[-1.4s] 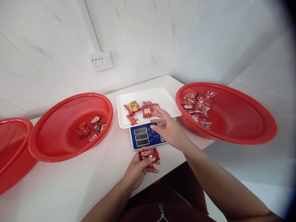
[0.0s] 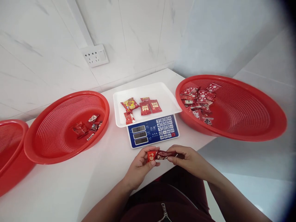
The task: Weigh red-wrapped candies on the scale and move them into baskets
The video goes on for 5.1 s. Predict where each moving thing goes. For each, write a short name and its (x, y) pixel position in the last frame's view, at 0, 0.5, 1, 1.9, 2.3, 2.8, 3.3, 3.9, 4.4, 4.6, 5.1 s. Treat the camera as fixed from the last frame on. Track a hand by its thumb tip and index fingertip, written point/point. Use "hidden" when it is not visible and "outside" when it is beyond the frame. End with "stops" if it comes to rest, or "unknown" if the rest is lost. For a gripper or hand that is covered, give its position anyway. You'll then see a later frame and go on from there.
dark red packet with white lettering: (167, 155) (165, 161) (169, 160) (172, 158) (172, 156) (173, 156) (245, 120) (234, 111) (233, 109) (233, 111) hidden
orange-red candy with gold print: (152, 155) (153, 163) (155, 166) (158, 163) (157, 163) (158, 163) (212, 114) (224, 114) (223, 111) (224, 116) hidden
left hand: (156, 161)/(157, 149) (159, 165)/(162, 151) (162, 170)/(160, 149) (159, 166)/(157, 176) (157, 163)/(158, 174) (155, 162)/(157, 173) (157, 163)/(158, 174) (158, 165)/(157, 173) (157, 163)/(156, 172) stops
right hand: (166, 157)/(164, 158) (160, 167)/(158, 163) (159, 166)/(159, 167) (160, 159)/(162, 160) (159, 159)/(160, 159) (159, 158)/(162, 160) (220, 116)/(222, 113) (225, 112)/(226, 111) (227, 109)/(227, 109) (227, 114)/(225, 114) (202, 121)/(201, 113)

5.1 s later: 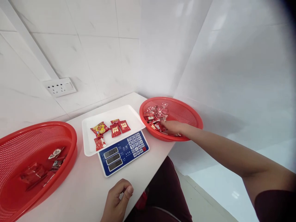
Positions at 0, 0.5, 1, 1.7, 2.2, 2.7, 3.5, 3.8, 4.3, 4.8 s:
red plastic basket: hidden hidden hidden hidden outside (9, 170) stops
red and yellow snack packet: (100, 129) (100, 129) (100, 129) (100, 129) (100, 129) (103, 129) (99, 141) (103, 138) (106, 136) (66, 152)
small red and white candy: (100, 142) (100, 142) (100, 142) (100, 142) (100, 142) (100, 142) (97, 150) (100, 147) (81, 152) (61, 158)
right hand: (163, 133)/(162, 126) (171, 122)/(171, 120) (172, 118)/(171, 117) (156, 136)/(153, 128) stops

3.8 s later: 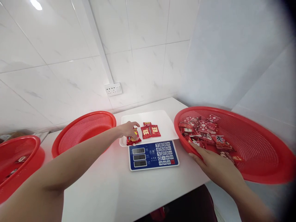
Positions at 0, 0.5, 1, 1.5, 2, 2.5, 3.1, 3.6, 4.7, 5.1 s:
red and yellow snack packet: (135, 134) (137, 133) (109, 136) (83, 138) stops
small red and white candy: (131, 141) (118, 140) (106, 139) (95, 138) stops
bunch of red packets with gold characters: (150, 131) (150, 131) (150, 131) (155, 130) (131, 115) (118, 126) (104, 138) stops
white dotted packet with red edges: hidden hidden hidden hidden hidden hidden hidden (148, 121) (122, 128) (128, 132)
long red packet with pale lettering: hidden hidden hidden hidden hidden hidden hidden (156, 140) (122, 143) (125, 151)
left hand: (138, 140)/(139, 127) (140, 141)/(139, 130) (111, 123)/(112, 117) (162, 133)/(156, 124) (137, 116)/(132, 116) unknown
right hand: (193, 152)/(190, 143) (192, 152)/(190, 143) (193, 153)/(190, 143) (193, 153)/(190, 143) (193, 153)/(190, 142) (192, 149)/(186, 132) (210, 132)/(205, 123) (148, 132)/(147, 124) (141, 125)/(142, 120) (134, 131)/(134, 132)

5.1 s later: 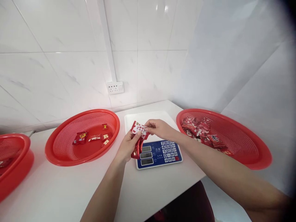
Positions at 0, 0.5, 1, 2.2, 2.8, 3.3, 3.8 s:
white dotted packet with red edges: (139, 129) (146, 127) stops
red packet with gold character: hidden hidden hidden (143, 151) (174, 136) (160, 132) (158, 133)
long red packet with pale lettering: (137, 149) (123, 140) (130, 149) (139, 141) (113, 130) (123, 129) (150, 152)
left hand: (141, 130)/(141, 129) (126, 126)/(125, 126) (138, 133)/(137, 131) (134, 133)/(134, 130) (112, 128)/(103, 121) (123, 128)/(118, 119) (149, 152)/(145, 127)
right hand: (145, 128)/(145, 129) (157, 125)/(153, 122) (146, 129)/(142, 127) (145, 155)/(145, 157) (179, 140)/(179, 138) (165, 135)/(164, 133) (153, 145)/(151, 147)

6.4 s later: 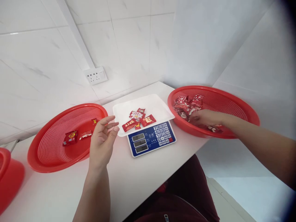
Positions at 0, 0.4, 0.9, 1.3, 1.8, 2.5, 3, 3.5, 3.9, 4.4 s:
red candy with gold ends and yellow print: hidden (178, 102) (125, 120) (109, 116) (71, 119) (154, 154) (180, 153) (177, 161) (166, 157) (152, 152)
red and white snack packet: hidden (179, 111) (131, 128) (115, 128) (86, 140) (143, 165) (186, 167) (177, 168) (179, 170) (216, 113)
left hand: (118, 126)/(114, 117) (132, 129)/(131, 119) (128, 123)/(129, 119) (110, 120)/(112, 118) (71, 129)/(76, 128) (137, 154)/(138, 140) (186, 171)/(187, 166) (181, 177)/(181, 151) (175, 156)/(171, 141) (147, 145)/(147, 143)
right hand: (194, 114)/(194, 115) (173, 104)/(171, 100) (137, 120)/(128, 118) (140, 112)/(135, 104) (185, 116)/(182, 109) (183, 153)/(178, 132) (183, 151)/(167, 139) (172, 169)/(162, 147) (172, 178)/(159, 146) (212, 118)/(214, 119)

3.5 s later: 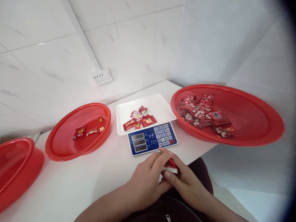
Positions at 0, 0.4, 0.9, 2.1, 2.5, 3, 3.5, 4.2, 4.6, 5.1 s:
red candy with gold ends and yellow print: (170, 163) (158, 158) (144, 152) (137, 171) (158, 178) (161, 185) (161, 176) (171, 161) (176, 162) (172, 154)
red and white snack packet: (169, 171) (171, 173) (225, 115) hidden hidden hidden hidden hidden hidden hidden
dark red wrapped candy: hidden hidden hidden (165, 135) (172, 177) (173, 185) (174, 178) (185, 168) (192, 171) (188, 164)
orange-red candy with gold print: hidden hidden hidden (141, 121) (141, 121) (141, 121) (141, 121) (141, 121) (141, 121) (153, 137)
left hand: (173, 180)/(174, 154) (168, 158)/(166, 143) (139, 145)/(140, 143) (130, 165)/(132, 166) (160, 177)/(162, 175) (161, 180)/(159, 183) (163, 176)/(160, 174) (136, 125)/(140, 123) (137, 121)/(142, 121) (150, 148)/(152, 129)
right hand: (164, 171)/(157, 148) (163, 180)/(154, 147) (219, 121)/(222, 123) (151, 142)/(147, 136) (160, 181)/(158, 179) (160, 189)/(160, 190) (161, 180)/(159, 181) (171, 165)/(169, 162) (176, 166)/(174, 165) (173, 159)/(168, 147)

